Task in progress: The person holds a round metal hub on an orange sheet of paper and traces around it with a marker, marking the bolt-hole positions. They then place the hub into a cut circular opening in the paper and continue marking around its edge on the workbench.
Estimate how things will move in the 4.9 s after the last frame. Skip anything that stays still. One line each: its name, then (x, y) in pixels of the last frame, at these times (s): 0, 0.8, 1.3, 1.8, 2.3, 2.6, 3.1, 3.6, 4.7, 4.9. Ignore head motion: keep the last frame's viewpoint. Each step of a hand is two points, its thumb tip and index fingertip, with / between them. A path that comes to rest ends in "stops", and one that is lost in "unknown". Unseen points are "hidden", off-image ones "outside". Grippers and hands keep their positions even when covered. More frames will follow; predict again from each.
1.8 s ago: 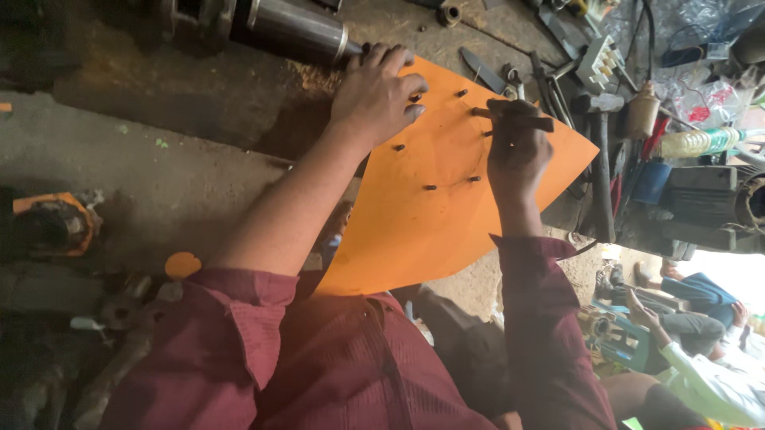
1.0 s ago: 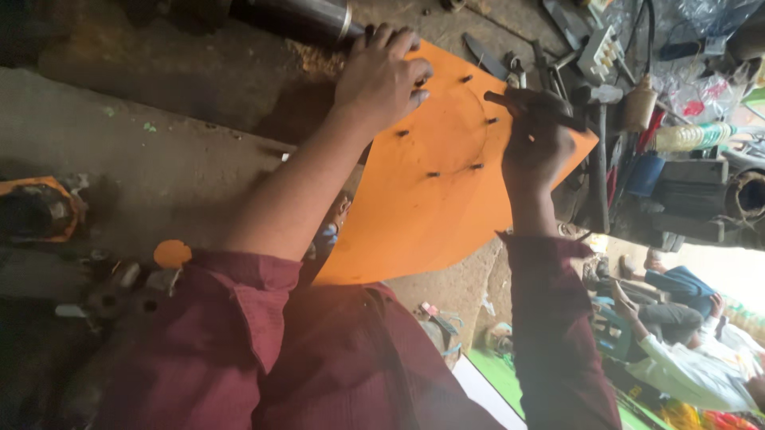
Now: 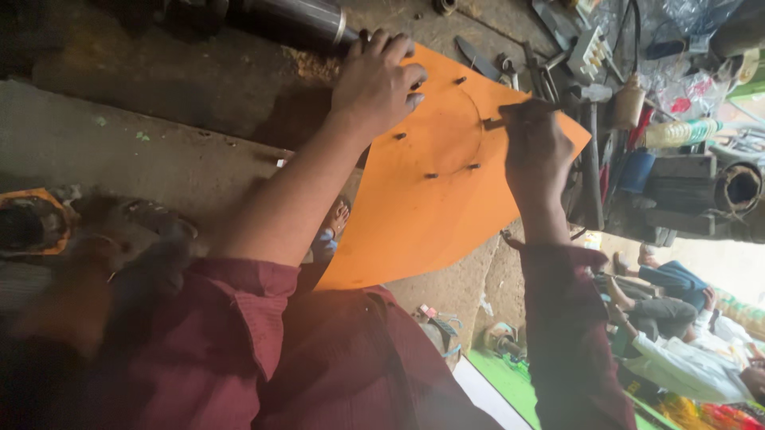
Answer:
dark metal chisel: (521, 116) (509, 124) (510, 126) (507, 127) (510, 130) (502, 136) (495, 124) (488, 134) (506, 130) (496, 127)
left hand: (423, 98)/(422, 77) (425, 97)/(421, 78) (423, 97)/(420, 79) (424, 97)/(420, 78) (422, 99)/(418, 81) (422, 98)/(418, 78) (422, 99)/(418, 81) (404, 157)/(407, 134) (392, 147)/(386, 122) (390, 148)/(383, 121)
right hand: (513, 116)/(510, 110) (506, 121)/(511, 116) (496, 138)/(501, 129) (501, 132)/(502, 123) (500, 123)/(507, 122) (489, 131)/(496, 125) (488, 133)/(492, 130) (477, 140)/(480, 134) (469, 128)/(472, 120) (466, 129)/(470, 123)

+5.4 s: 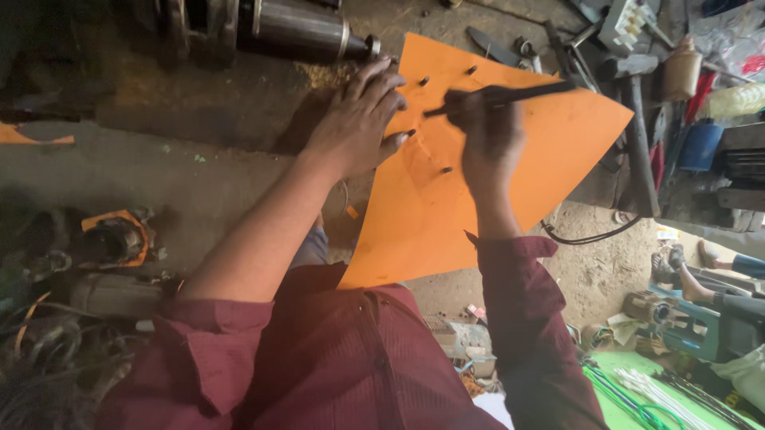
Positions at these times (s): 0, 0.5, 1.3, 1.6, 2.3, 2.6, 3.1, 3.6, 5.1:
dark metal chisel: (497, 99) (509, 96) (482, 96) (527, 99) (512, 80) (521, 84) (514, 74) (497, 77) (528, 99)
left hand: (402, 140)/(396, 102) (405, 141)/(401, 95) (404, 140)/(399, 94) (409, 123)/(404, 83) (418, 87)/(420, 69) (416, 85)/(420, 68) (414, 86)/(418, 70) stops
right hand: (473, 101)/(477, 97) (477, 93)/(481, 89) (461, 87)/(466, 80) (512, 94)/(518, 84) (494, 78)/(502, 74) (495, 74)/(506, 63) (487, 69)/(494, 61) (489, 73)/(499, 66) (504, 86)/(506, 81)

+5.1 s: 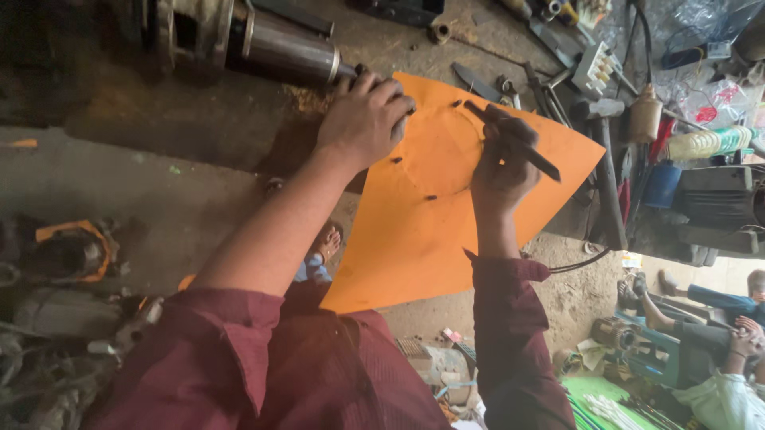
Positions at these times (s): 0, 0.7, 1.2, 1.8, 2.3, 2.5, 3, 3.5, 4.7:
dark metal chisel: (510, 139) (502, 131) (494, 135) (477, 132) (487, 133) (475, 132) (493, 121) (518, 123) (507, 128)
right hand: (488, 125)/(490, 121) (475, 121)/(475, 118) (463, 125)/(466, 114) (462, 123)/(464, 115) (467, 128)/(469, 120) (462, 126)/(465, 114) (468, 114)/(470, 106) (483, 108)/(486, 99) (469, 113)/(466, 108)

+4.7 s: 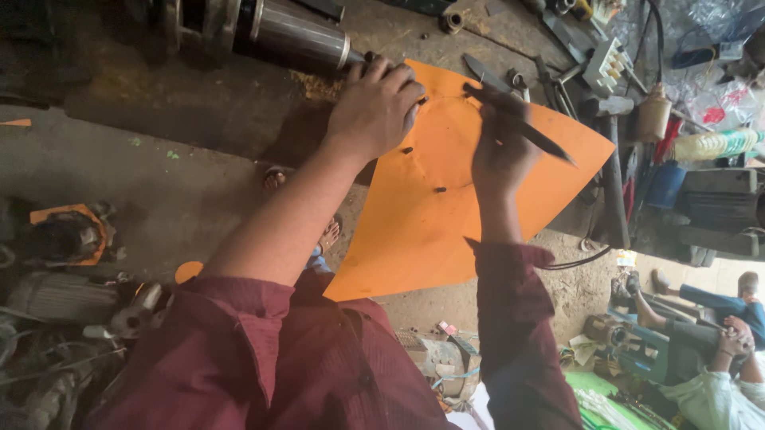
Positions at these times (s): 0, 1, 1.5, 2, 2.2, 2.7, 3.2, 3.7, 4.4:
dark metal chisel: (518, 123) (511, 124) (516, 130) (522, 132) (518, 132) (508, 134) (483, 122) stops
right hand: (480, 106)/(477, 101) (501, 116)/(507, 116) (510, 123)/(512, 122) (512, 131)/(508, 128) (509, 127)/(505, 127) (506, 135)/(509, 126) (484, 117)/(485, 111) (482, 120)/(478, 117) (480, 123)/(473, 121)

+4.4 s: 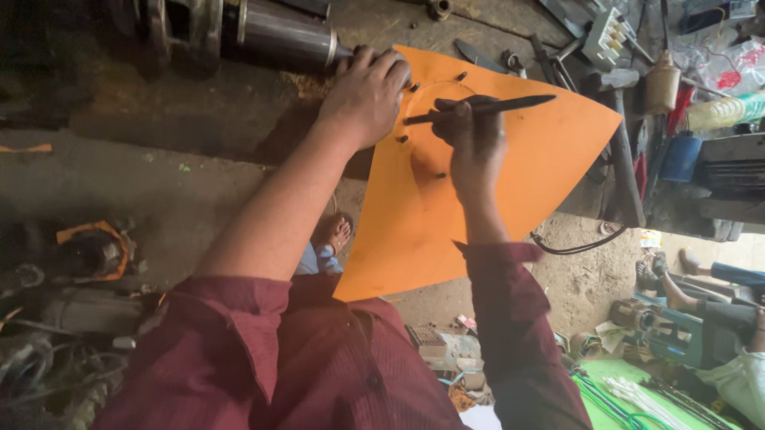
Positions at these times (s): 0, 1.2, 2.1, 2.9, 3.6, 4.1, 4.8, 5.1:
dark metal chisel: (479, 110) (483, 109) (479, 111) (518, 111) (524, 110) (498, 119) (499, 122) (474, 127)
left hand: (399, 93)/(403, 71) (396, 151)/(404, 79) (399, 150)/(404, 80) (395, 148)/(405, 73) stops
right hand: (474, 106)/(468, 105) (473, 112)/(469, 111) (469, 113)/(466, 112) (481, 115)/(479, 113) (472, 114)/(469, 112) (463, 123)/(453, 123) (465, 134)/(457, 131) (463, 128)/(463, 128)

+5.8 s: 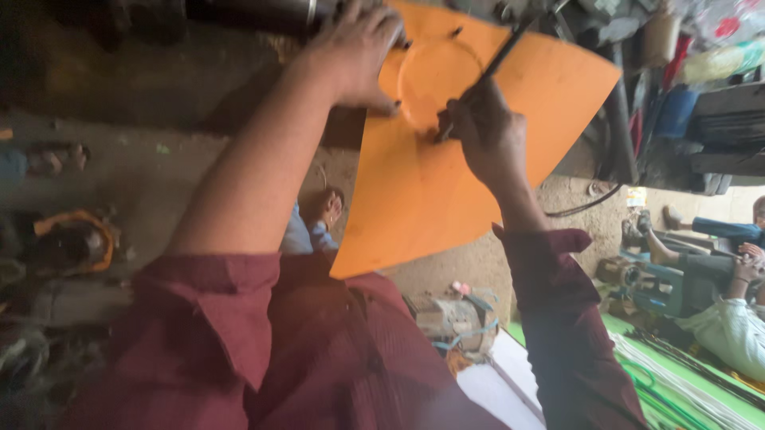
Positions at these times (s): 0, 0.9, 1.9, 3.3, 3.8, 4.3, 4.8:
dark metal chisel: (483, 79) (550, 87) outside (604, 208) (571, 81) (673, 189) (522, 355)
orange paper disc: hidden hidden (489, 101) (489, 101) (489, 101) (492, 103) (474, 108)
left hand: (394, 111)/(401, 16) (414, 121)/(424, 21) (424, 128)/(437, 27) (448, 175)/(449, 164) (424, 185)/(438, 158) (461, 116)/(460, 112) (440, 120)/(444, 92)
right hand: (468, 99)/(474, 93) (512, 108)/(515, 100) (753, 40)/outside (632, 201)/(629, 191) (544, 86)/(549, 72) (655, 179)/(654, 171) (517, 351)/(515, 344)

